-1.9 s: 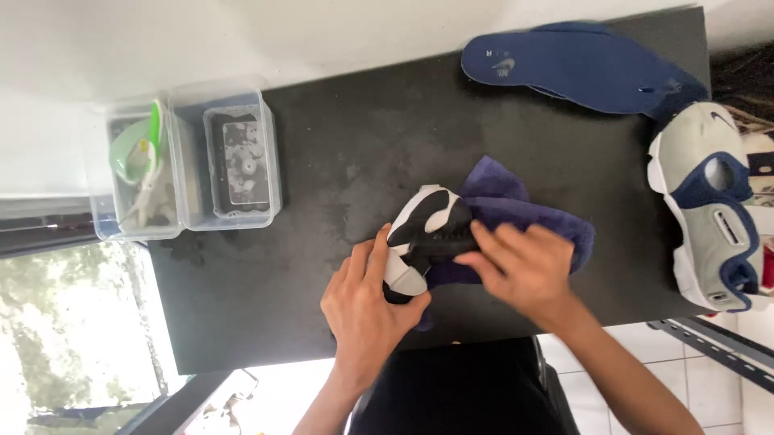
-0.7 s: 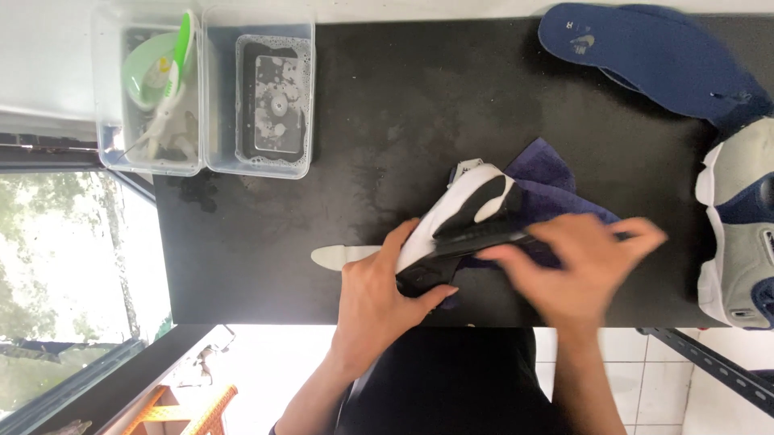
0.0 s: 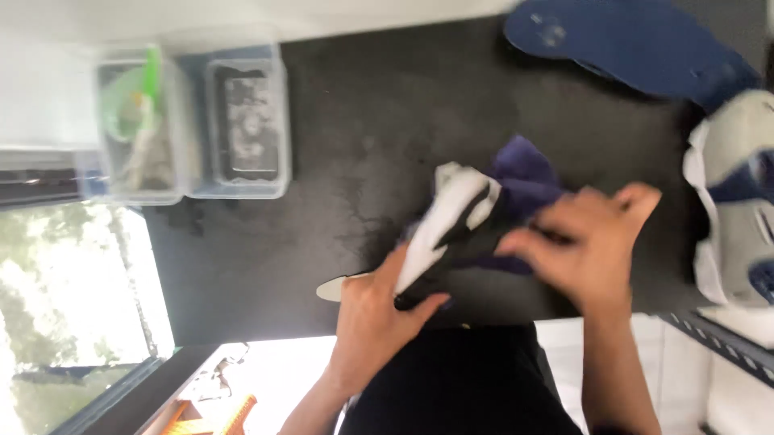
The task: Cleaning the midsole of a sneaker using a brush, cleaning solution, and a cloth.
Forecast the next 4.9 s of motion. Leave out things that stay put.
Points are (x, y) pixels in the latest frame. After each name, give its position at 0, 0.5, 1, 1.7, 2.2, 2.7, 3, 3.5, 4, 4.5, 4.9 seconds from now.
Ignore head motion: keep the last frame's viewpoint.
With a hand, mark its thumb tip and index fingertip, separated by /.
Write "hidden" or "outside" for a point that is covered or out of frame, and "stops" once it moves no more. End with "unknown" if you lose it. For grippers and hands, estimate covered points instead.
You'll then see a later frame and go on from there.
black long-handled brush: (508, 236) (513, 227) (510, 223) (495, 228) (492, 228) (520, 190) (501, 218) (501, 241) (516, 213) (504, 223) (528, 197)
left hand: (445, 295)/(413, 242) (446, 294)/(411, 237) (442, 292)/(409, 235) (445, 292)/(410, 229) (436, 298)/(414, 227) (432, 296)/(417, 221) (416, 302)/(415, 216) (421, 305)/(423, 222) stops
right hand: (491, 249)/(536, 240) (508, 237)/(540, 218) (498, 231)/(538, 224) (474, 240)/(523, 240) (492, 243)/(538, 229) (522, 203)/(567, 197) (495, 233)/(545, 208) (493, 251)/(548, 231) (508, 230)/(560, 195) (491, 237)/(549, 214) (521, 217)/(582, 195)

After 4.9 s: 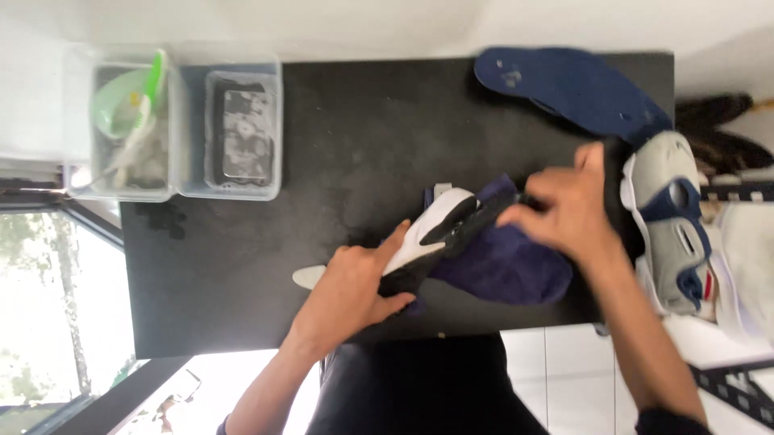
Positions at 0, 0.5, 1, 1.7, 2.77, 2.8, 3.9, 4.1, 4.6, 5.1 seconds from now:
grey and navy sneaker with white midsole and black sole: (418, 248) (421, 249) (413, 250) (410, 250) (407, 266) (408, 266) (418, 253) (416, 255) (417, 256) (419, 239)
black long-handled brush: (498, 208) (467, 246) (479, 227) (542, 198) (427, 223) (431, 227) (600, 233) (523, 210) (459, 314) (419, 290)
purple cloth: (502, 256) (502, 256) (502, 256) (502, 256) (504, 212) (505, 212) (504, 235) (482, 231) (491, 236) (464, 236)
left hand: (403, 305)/(406, 225) (405, 307)/(409, 229) (406, 301)/(403, 217) (409, 292)/(402, 212) (426, 299)/(409, 237) (427, 298)/(409, 245) (428, 296)/(405, 218) (428, 295)/(408, 216) (427, 295)/(404, 215) (411, 303)/(389, 203)
right hand: (493, 224)/(542, 207) (462, 260)/(511, 243) (473, 246)/(512, 224) (526, 219)/(584, 230) (456, 241)/(450, 226) (459, 244)/(449, 226) (555, 232)/(555, 238) (504, 226)/(516, 242) (484, 310)/(465, 279) (444, 276)/(423, 272)

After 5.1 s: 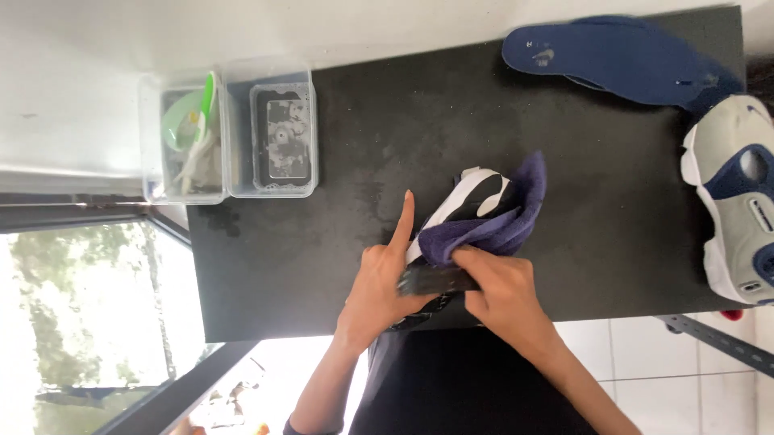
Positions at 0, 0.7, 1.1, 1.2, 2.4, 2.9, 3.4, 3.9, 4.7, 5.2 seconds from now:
grey and navy sneaker with white midsole and black sole: (445, 230) (443, 230) (448, 237) (446, 235) (430, 235) stops
black long-handled brush: (445, 279) (477, 314) (519, 267) (548, 253) (673, 211) (455, 136) (194, 129) (199, 102) (199, 102) (194, 127)
purple cloth: (490, 225) (483, 242) (526, 221) (527, 219) (552, 233) (525, 241) stops
left hand: (438, 292)/(411, 194) (424, 284)/(396, 185) (443, 288)/(405, 185) (444, 288)/(402, 184) (492, 323)/(478, 292) (349, 259)/(354, 219) (314, 255)/(345, 215) stops
right hand: (471, 265)/(448, 261) (457, 314)/(462, 286) (529, 271)/(516, 271) (539, 259)/(535, 265) (636, 223)/(651, 215) (440, 164)/(430, 118) (191, 142)/(178, 136) (213, 185)/(228, 181) (193, 153)/(208, 147) (193, 93)/(201, 115)

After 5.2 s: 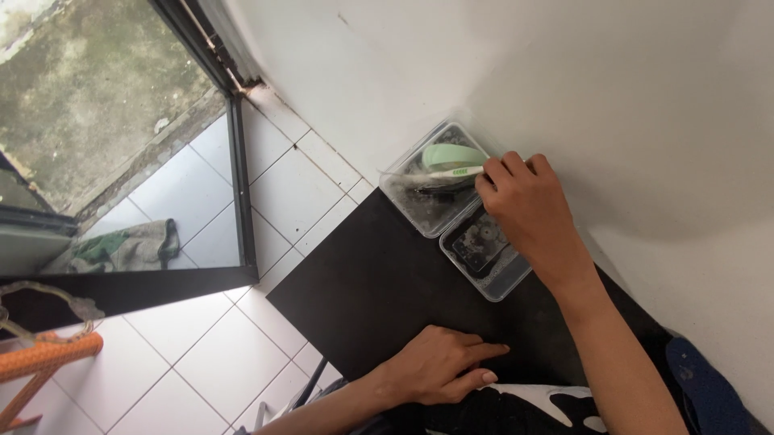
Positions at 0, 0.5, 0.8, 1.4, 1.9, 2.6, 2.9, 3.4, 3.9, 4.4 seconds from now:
grey and navy sneaker with white midsole and black sole: (526, 411) (526, 411) (526, 411) (521, 413) (542, 421) (557, 416) (553, 416) (544, 419) (550, 423) (557, 429)
black long-handled brush: (474, 182) (528, 214) (534, 235) (542, 254) (667, 425) outside outside outside outside outside
left hand: (494, 373)/(508, 350) (497, 370)/(507, 347) (499, 371)/(510, 345) outside/(524, 358) outside/(563, 404) outside/(584, 407) outside/(571, 398) outside/(555, 400) outside/(558, 410) outside/(571, 432)
right hand: (510, 173)/(495, 187) (616, 239)/(570, 219) (569, 236)/(555, 226) (543, 268)/(577, 254) outside outside outside outside outside outside

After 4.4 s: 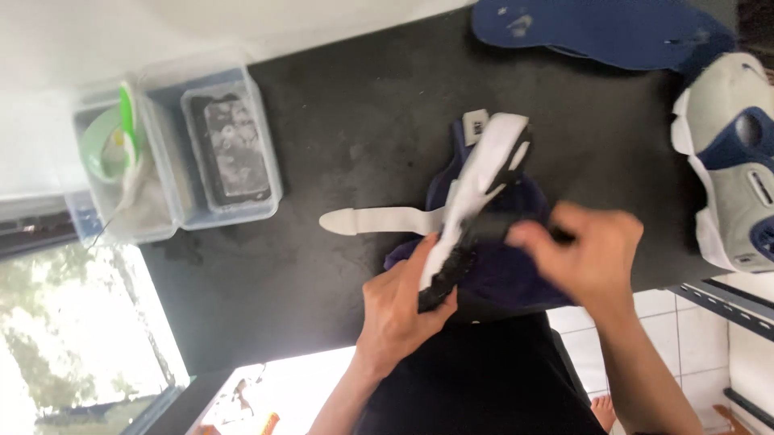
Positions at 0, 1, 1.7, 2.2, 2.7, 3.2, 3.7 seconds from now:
grey and navy sneaker with white midsole and black sole: (472, 211) (469, 214) (464, 210) (461, 212) (457, 211) (480, 210) (472, 230)
black long-handled brush: (502, 230) (492, 245) (508, 212) (496, 221) (512, 200) (514, 235) (571, 190)
left hand: (446, 276)/(428, 239) (449, 283)/(435, 241) (451, 280)/(430, 237) (458, 282)/(430, 235) (455, 283)/(430, 232) (448, 281)/(455, 251) (380, 271)/(439, 255)
right hand: (507, 230)/(569, 247) (494, 247)/(554, 258) (515, 216)/(569, 245) (505, 225)/(559, 254) (502, 217)/(557, 243) (509, 239)/(590, 272) (565, 155)/(619, 164)

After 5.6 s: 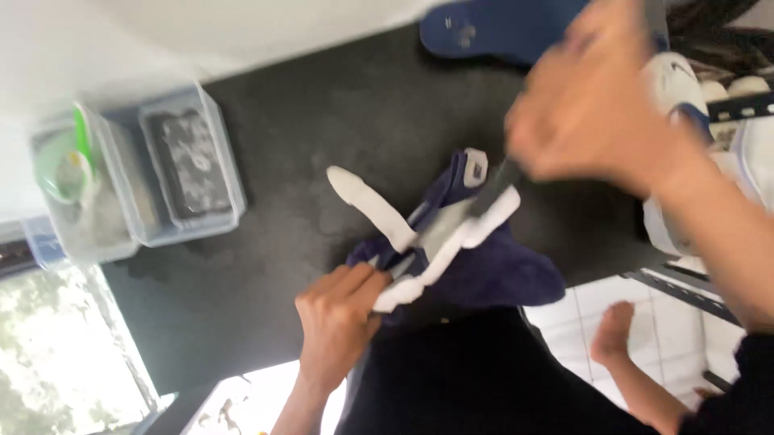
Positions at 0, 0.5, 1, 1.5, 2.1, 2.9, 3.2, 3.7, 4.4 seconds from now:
grey and navy sneaker with white midsole and black sole: (435, 239) (435, 237) (433, 236) (354, 200) (327, 201) (326, 218) (316, 211) (333, 204) (333, 204)
black long-handled brush: (502, 181) (537, 194) (532, 213) (497, 241) (374, 357) (359, 161) (363, 261) (479, 276) (464, 296)
purple cloth: (496, 268) (496, 268) (496, 268) (439, 258) (320, 303) (324, 164) (336, 192) (382, 245) (386, 318)
left hand: (366, 301)/(384, 293) (377, 292)/(382, 289) (376, 291)/(378, 287) (327, 287)/(335, 255) (354, 287)/(295, 239) (381, 300)/(350, 239) (368, 308)/(357, 242) (377, 334)/(353, 225) (351, 302)/(354, 228)
right hand: (529, 118)/(557, 152) (582, 108)/(588, 167) (576, 175)/(582, 223) (463, 259)/(499, 209) (335, 305)/(332, 293) (383, 175)/(343, 140) (377, 234)/(329, 206) (397, 247)/(394, 217) (389, 309)/(363, 289)

